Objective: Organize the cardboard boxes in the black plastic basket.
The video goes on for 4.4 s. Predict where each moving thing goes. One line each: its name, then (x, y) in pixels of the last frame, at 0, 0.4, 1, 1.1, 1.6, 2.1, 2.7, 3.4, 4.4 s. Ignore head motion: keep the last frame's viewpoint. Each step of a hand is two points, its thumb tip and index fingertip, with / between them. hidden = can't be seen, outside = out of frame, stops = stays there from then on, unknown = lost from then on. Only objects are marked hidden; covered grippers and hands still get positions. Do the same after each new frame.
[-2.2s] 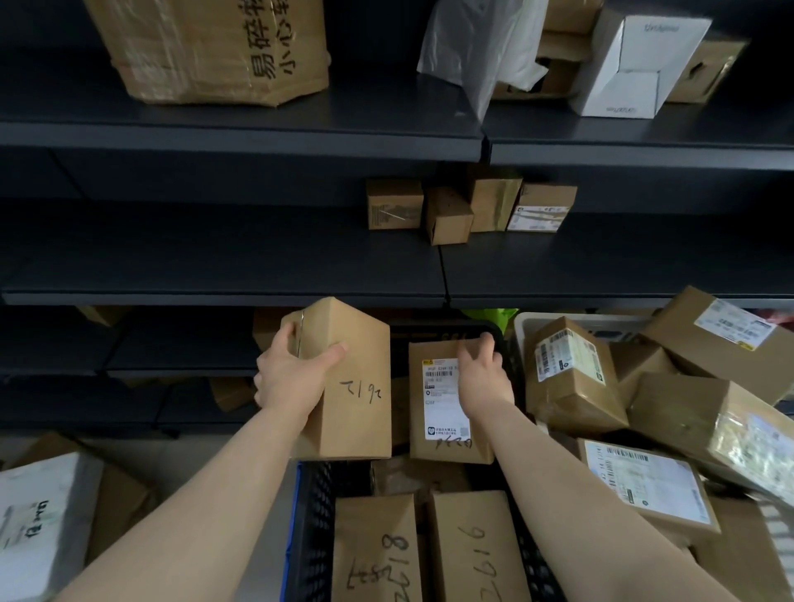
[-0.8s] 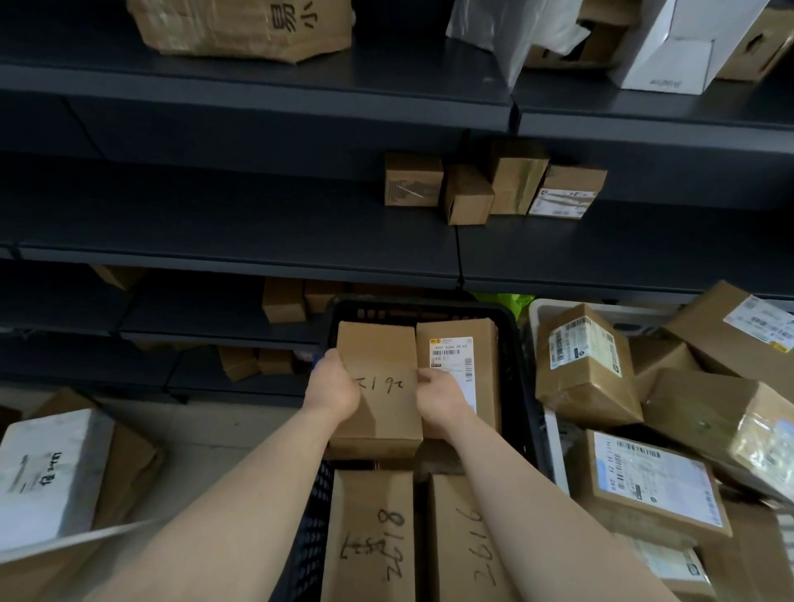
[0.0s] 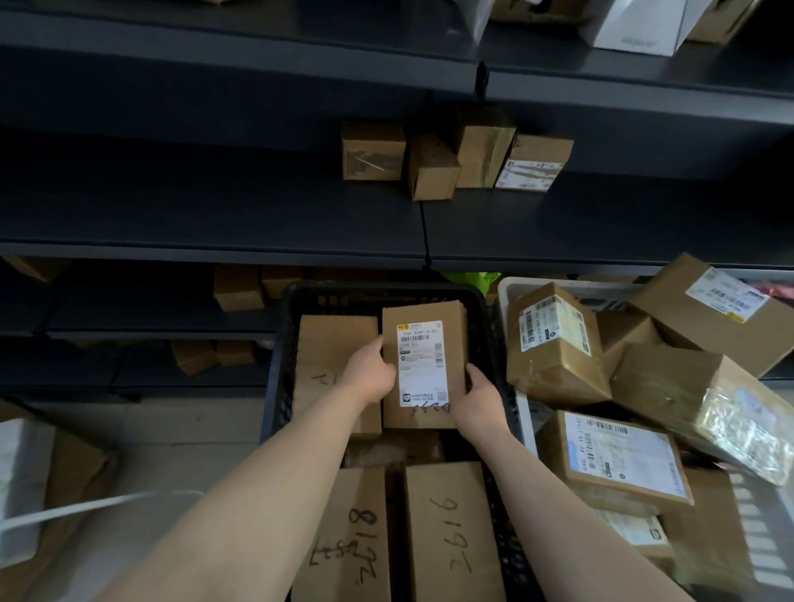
cardboard box marked 2612: (333, 366) (333, 366) (333, 366) (333, 366) (333, 365) (331, 420) stops
cardboard box with white and yellow shipping label: (424, 364) (424, 367) (417, 375) (419, 376) (425, 362) (427, 416) stops
cardboard box marked 2618: (347, 536) (347, 536) (347, 536) (347, 536) (347, 536) (351, 561) (331, 552) (342, 482) (333, 355)
cardboard box marked 2616: (453, 534) (453, 534) (453, 534) (453, 534) (453, 534) (452, 558) (451, 551) (474, 449) (439, 351)
left hand: (390, 363)/(384, 332) (407, 358)/(392, 330) (381, 386)/(373, 355) (385, 394)/(372, 351) (366, 426)/(344, 360) (392, 539)/(323, 457) (378, 556)/(316, 465) (402, 481)/(326, 386) (372, 346)/(344, 321)
right hand: (454, 391)/(470, 363) (449, 389)/(470, 355) (441, 409)/(437, 372) (435, 426)/(436, 370) (446, 417)/(449, 371) (400, 531)/(440, 446) (411, 544)/(448, 453) (430, 434)/(471, 349) (417, 341)/(438, 312)

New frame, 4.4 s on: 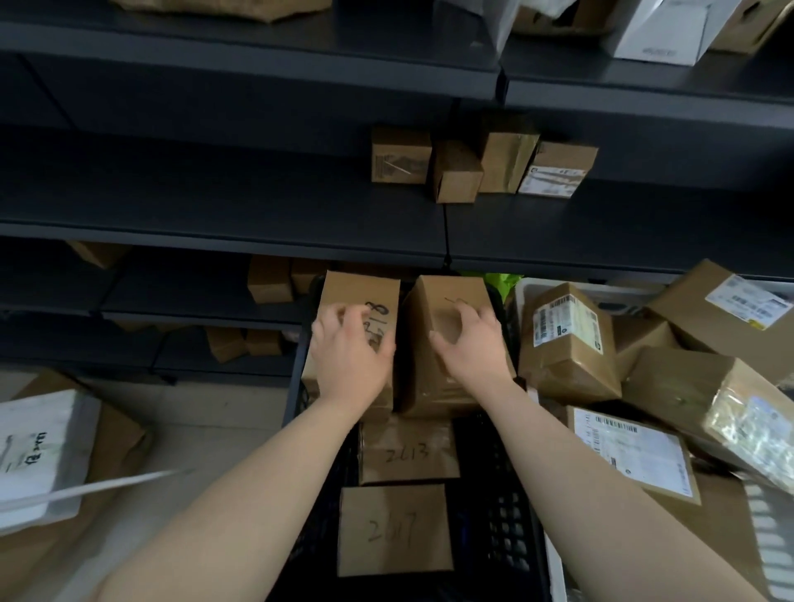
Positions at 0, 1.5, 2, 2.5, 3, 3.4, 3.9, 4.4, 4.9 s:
cardboard box marked 2617: (395, 530) (395, 530) (395, 530) (389, 525) (385, 516) (408, 501) (381, 517) (358, 509) (353, 517)
cardboard box marked 2613: (408, 451) (383, 446) (380, 444) (365, 446) stops
left hand: (391, 330)/(367, 307) (348, 468)/(337, 450) (352, 475)/(331, 449) (341, 497)/(328, 486) (351, 462)/(341, 464) (379, 458)/(325, 443) (357, 480)/(353, 486) (336, 501)/(333, 484) (321, 516)/(317, 506)
right hand: (433, 329)/(455, 304) (425, 471)/(424, 449) (424, 469)/(432, 447) (435, 494)/(432, 491) (420, 479)/(431, 488) (438, 472)/(452, 500) (407, 494)/(414, 523) (392, 524)/(389, 522) (387, 518)/(387, 497)

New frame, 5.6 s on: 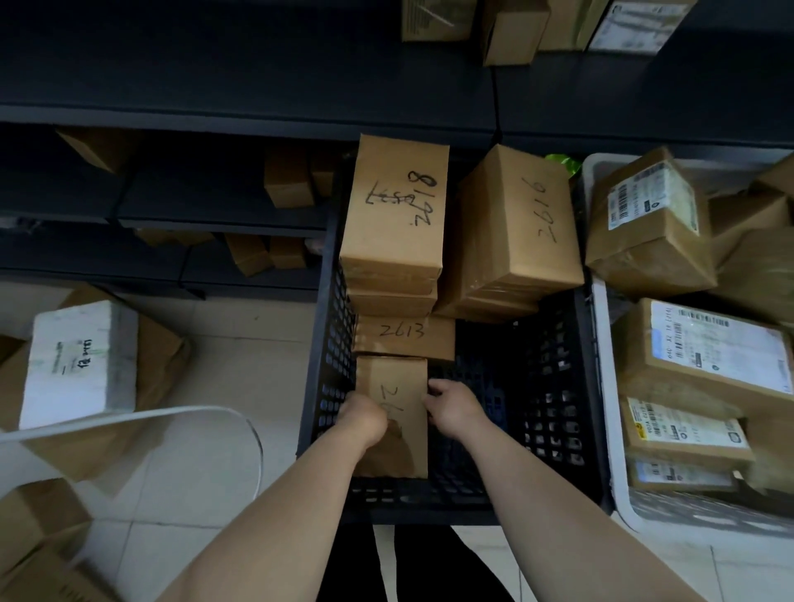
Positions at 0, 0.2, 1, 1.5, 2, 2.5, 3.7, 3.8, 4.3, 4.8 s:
cardboard box marked 2618: (397, 211) (397, 211) (400, 230) (451, 359) (490, 411) (486, 409) (472, 414) (475, 413) (477, 381) (477, 381)
cardboard box marked 2616: (521, 223) (521, 223) (521, 223) (521, 223) (521, 223) (521, 223) (521, 223) (521, 223) (524, 222) (488, 276)
left hand: (370, 409)/(359, 402) (386, 378)/(391, 384) (348, 209)/(349, 232) (403, 296)/(403, 326) (454, 382)/(460, 402) (455, 388)/(445, 379) (432, 391)/(438, 384) (447, 369)/(444, 368) (532, 233)/(480, 239) (466, 263)/(447, 271)
right hand: (422, 394)/(431, 380) (430, 356)/(429, 352) (441, 240)/(455, 231) (487, 318)/(497, 333) (513, 389)/(515, 398) (520, 395)/(520, 399) (503, 399)/(497, 364) (510, 371)/(513, 347) (532, 285)/(555, 286) (575, 254)/(549, 264)

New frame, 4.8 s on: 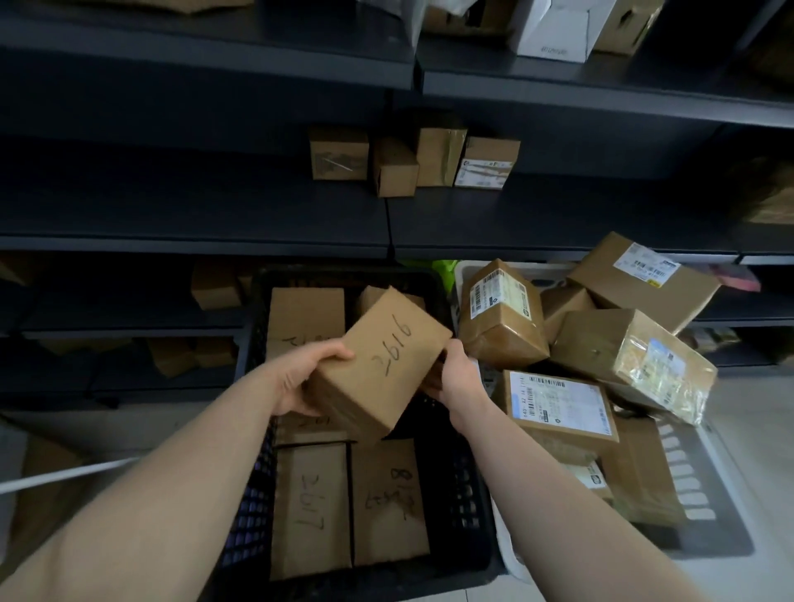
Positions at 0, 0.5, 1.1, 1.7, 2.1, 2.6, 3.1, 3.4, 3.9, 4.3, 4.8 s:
cardboard box with white and yellow shipping label: (375, 300) (375, 300) (375, 300) (375, 300) (375, 300) (390, 302) (389, 298) (384, 314) (386, 334) (389, 335) (365, 408)
cardboard box marked 2616: (381, 362) (360, 421) (352, 494) (339, 527) stops
left hand: (356, 354)/(347, 361) (323, 411)/(318, 415) (324, 454)/(305, 452) (308, 492)/(291, 482) (338, 405)/(323, 410) (375, 357)/(362, 347) (368, 359)/(362, 363) (368, 376)/(364, 380) (368, 390)/(368, 394) (373, 378)/(369, 382) (354, 364)/(340, 363)
right hand: (444, 340)/(428, 349) (405, 395)/(414, 401) (396, 479)/(398, 482) (398, 501)/(401, 510) (413, 404)/(411, 415) (406, 373)/(410, 385) (411, 370)/(439, 377) (419, 383)/(443, 392) (426, 402)/(446, 401) (424, 394)/(447, 398) (375, 385)/(415, 383)

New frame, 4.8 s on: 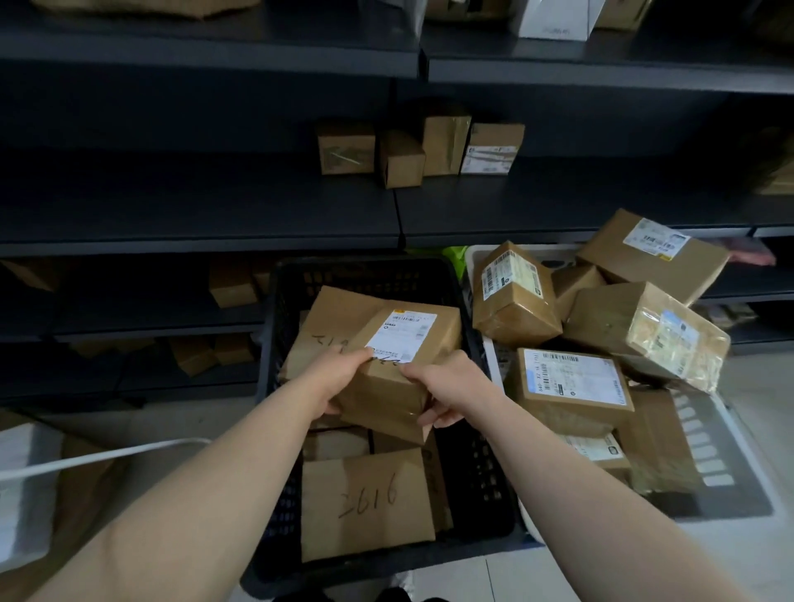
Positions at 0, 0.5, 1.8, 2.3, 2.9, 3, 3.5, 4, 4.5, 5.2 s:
cardboard box with white and yellow shipping label: (399, 362) (400, 383) (369, 395) (384, 390) (357, 400) (361, 400) (368, 397) (369, 391) (369, 392) (357, 410)
left hand: (374, 347)/(359, 348) (370, 346)/(360, 369) (316, 346)/(317, 371) (341, 372)/(334, 354) (317, 386)/(311, 379) (326, 388)/(320, 376) (318, 400)/(328, 412) (314, 395)/(311, 415) (316, 403)/(306, 401) (306, 423)/(282, 392)
right hand: (395, 365)/(432, 363) (378, 374)/(387, 384) (420, 351)/(423, 358) (434, 377)/(441, 366) (400, 388)/(405, 364) (400, 393)/(406, 366) (414, 397)/(410, 402) (423, 381)/(431, 392) (417, 403)/(411, 400) (407, 400)/(401, 416)

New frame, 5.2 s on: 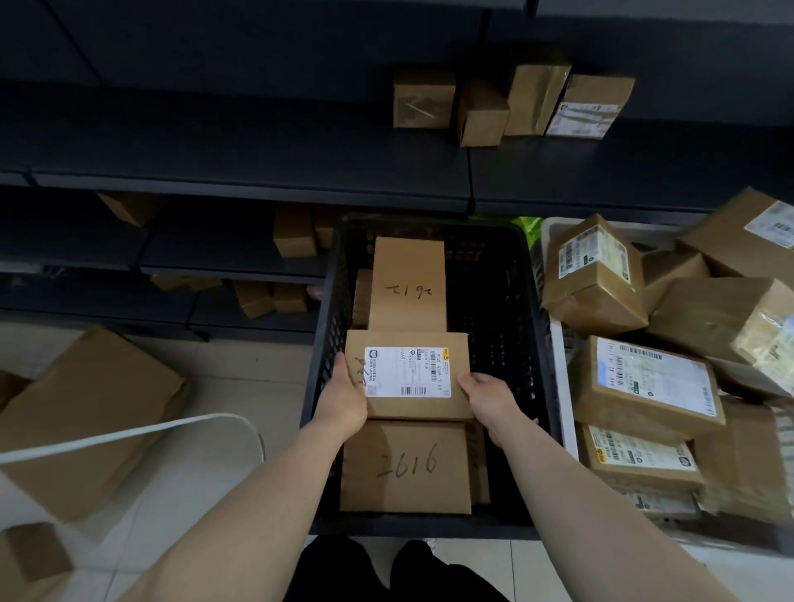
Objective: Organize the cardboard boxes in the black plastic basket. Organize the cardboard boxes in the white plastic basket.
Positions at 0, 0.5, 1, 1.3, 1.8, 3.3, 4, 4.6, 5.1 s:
tape-wrapped cardboard box with blue and white label: (728, 331) (728, 331) (728, 331) (728, 331) (728, 331) (758, 318) (753, 358) (767, 442) (789, 426)
left hand: (358, 380)/(337, 346) (353, 390)/(338, 343) (385, 372)/(374, 360) (436, 359)/(417, 337) (609, 402)/(607, 414) (793, 275)/(781, 283) (793, 286)/(730, 322) (750, 433)/(786, 440) (767, 421)/(778, 419)
right hand: (460, 372)/(452, 387) (453, 383)/(446, 384) (459, 390)/(465, 375) (494, 385)/(494, 376) (693, 465)/(681, 453) outside outside outside outside

